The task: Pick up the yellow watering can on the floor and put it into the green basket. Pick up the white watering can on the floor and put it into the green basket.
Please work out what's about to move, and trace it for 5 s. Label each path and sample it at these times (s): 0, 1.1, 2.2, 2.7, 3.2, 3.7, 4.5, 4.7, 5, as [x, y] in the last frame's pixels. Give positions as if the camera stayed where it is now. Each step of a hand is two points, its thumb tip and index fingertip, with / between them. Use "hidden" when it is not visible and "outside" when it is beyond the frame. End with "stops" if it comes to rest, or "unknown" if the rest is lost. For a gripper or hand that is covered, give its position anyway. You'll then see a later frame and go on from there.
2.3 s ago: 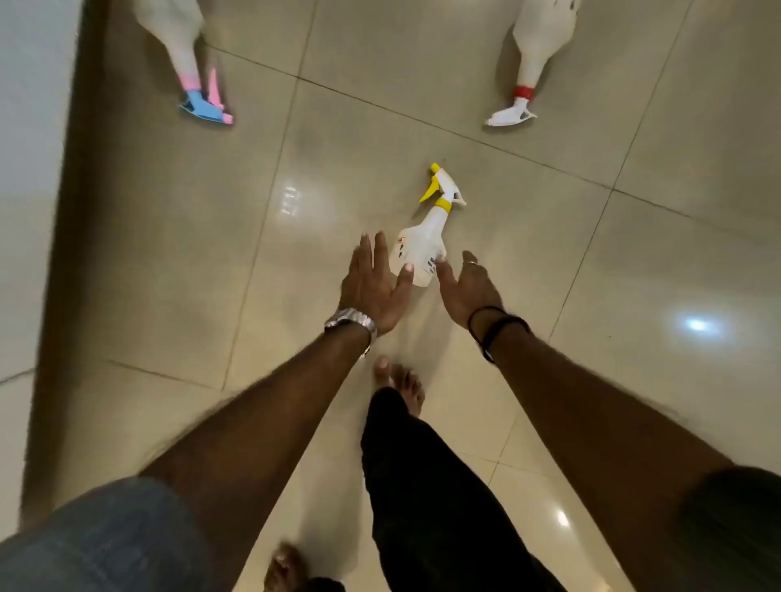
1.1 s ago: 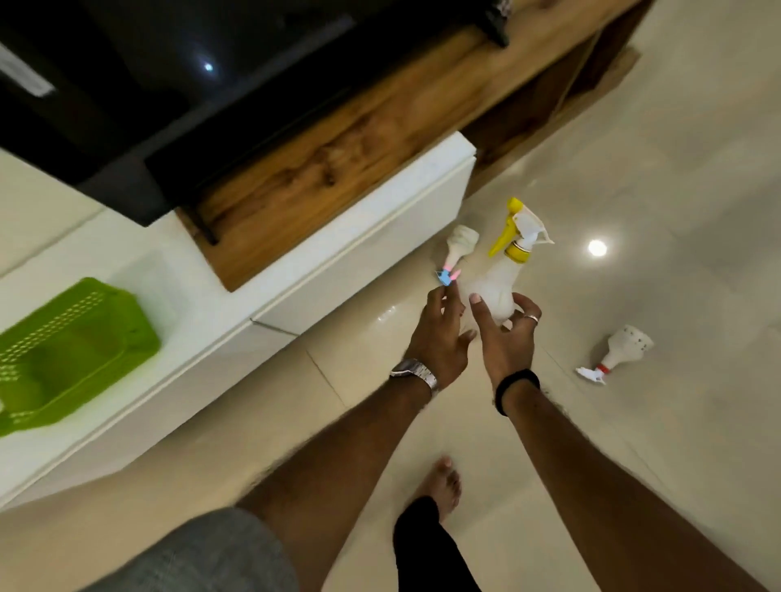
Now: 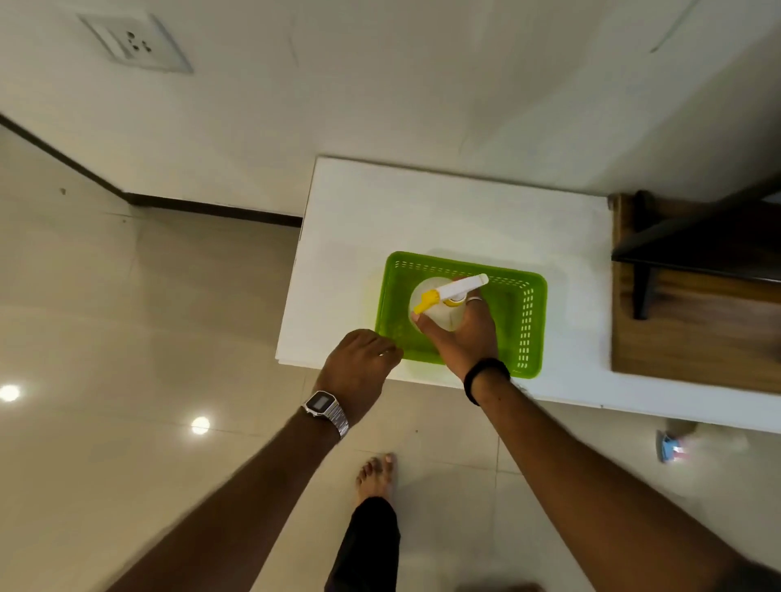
spray bottle with yellow trigger: [439, 302] [357, 264] stops
white spray bottle with red collar: outside outside outside outside outside outside [736, 508] [642, 435] [475, 310]
left hand: [374, 372]/[391, 364] [409, 405]/[415, 396] outside outside outside outside [687, 523]/[659, 475] [589, 450]/[564, 403] [462, 340]/[424, 293]
right hand: [411, 312]/[440, 291] [430, 356]/[430, 336] outside outside outside outside [721, 514]/[702, 520] [621, 436]/[612, 439] [493, 287]/[485, 285]

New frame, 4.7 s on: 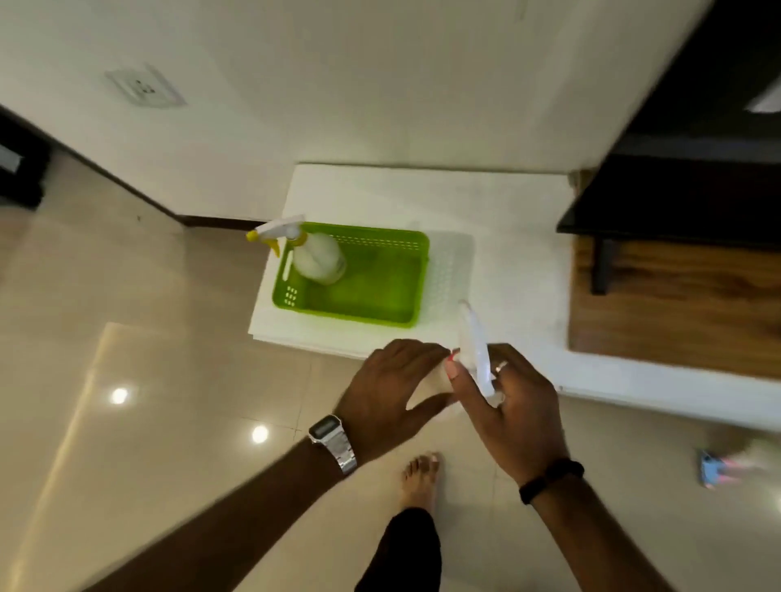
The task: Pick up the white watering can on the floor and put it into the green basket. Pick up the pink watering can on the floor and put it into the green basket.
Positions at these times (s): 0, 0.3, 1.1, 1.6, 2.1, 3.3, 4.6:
white spray bottle with red collar: [473, 364] [370, 263] [372, 252] stops
spray bottle with pink and blue head: [747, 461] [747, 461] [747, 461] [747, 461] [747, 461] outside [405, 361]
left hand: [452, 392]/[444, 352] [349, 293]/[321, 254] [415, 368]/[414, 325] [594, 512]/[592, 460] outside outside [364, 341]/[362, 401]
right hand: [454, 365]/[460, 373] [350, 235]/[361, 240] [422, 279]/[437, 251] [699, 519]/[703, 477] outside outside [371, 372]/[412, 375]

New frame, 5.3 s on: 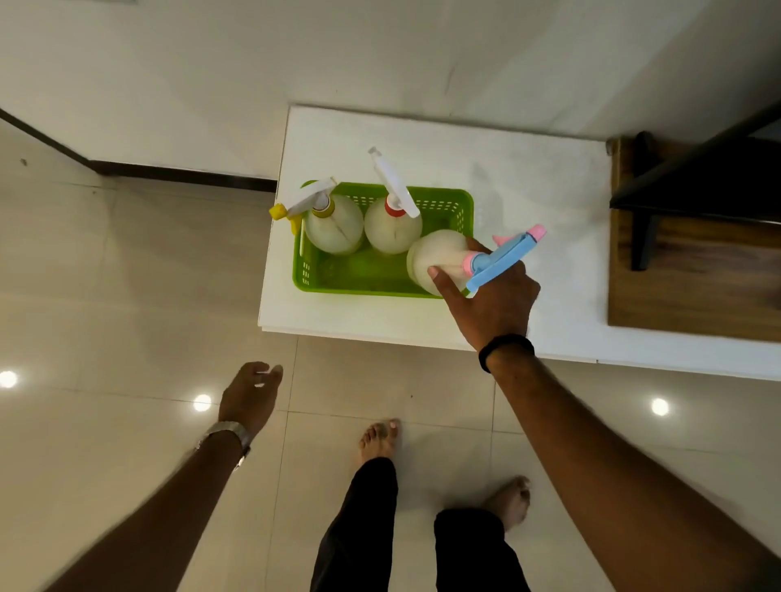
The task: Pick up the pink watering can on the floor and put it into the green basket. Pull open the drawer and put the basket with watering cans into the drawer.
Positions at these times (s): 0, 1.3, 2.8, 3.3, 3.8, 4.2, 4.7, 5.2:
spray bottle with yellow trigger: [331, 220] [331, 220] [331, 220] [343, 262] [342, 422] [335, 421] [318, 434] [318, 434]
white spray bottle with red collar: [393, 221] [393, 221] [393, 221] [400, 274] [392, 427] [376, 423] [360, 433] [360, 433]
spray bottle with pink and blue head: [449, 262] [436, 261] [436, 261] [436, 321] [424, 470] [406, 454] [388, 465] [388, 465]
green plastic basket: [383, 242] [383, 242] [383, 242] [395, 289] [388, 443] [374, 437] [353, 449] [353, 449]
white drawer: hidden [425, 391] [409, 454] stops
left hand: [281, 365]/[273, 366] [316, 431]/[301, 392] unknown
right hand: [434, 271]/[466, 260] [449, 435]/[468, 398] [478, 310]/[468, 319] [467, 322]/[477, 300] [433, 473]/[449, 458] [430, 456]/[435, 444] [425, 482]/[422, 455] [413, 568]/[405, 570]

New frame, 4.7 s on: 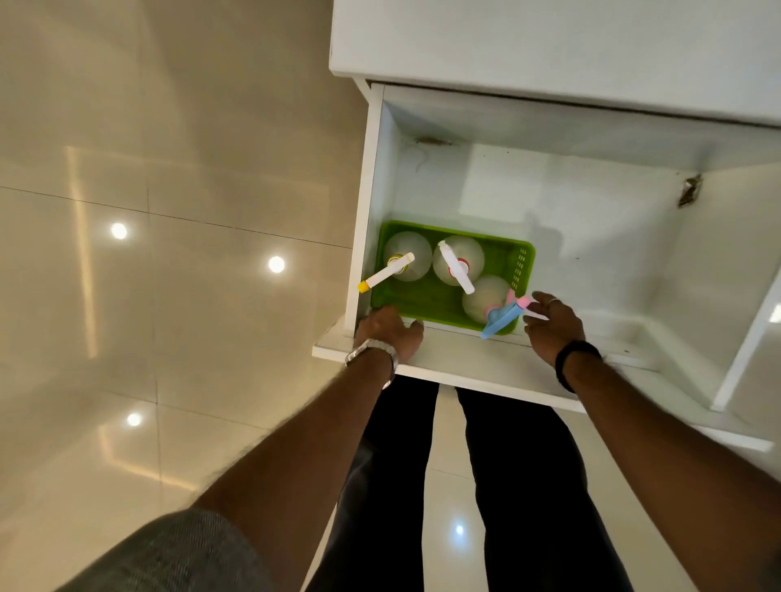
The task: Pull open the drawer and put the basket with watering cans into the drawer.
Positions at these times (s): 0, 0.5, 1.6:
white drawer: [549, 269] [549, 269] [614, 144]
left hand: [419, 319]/[396, 317] [408, 373]/[420, 385] [403, 89]/[425, 145]
right hand: [534, 330]/[532, 301] [524, 413]/[509, 413] [697, 131]/[650, 175]

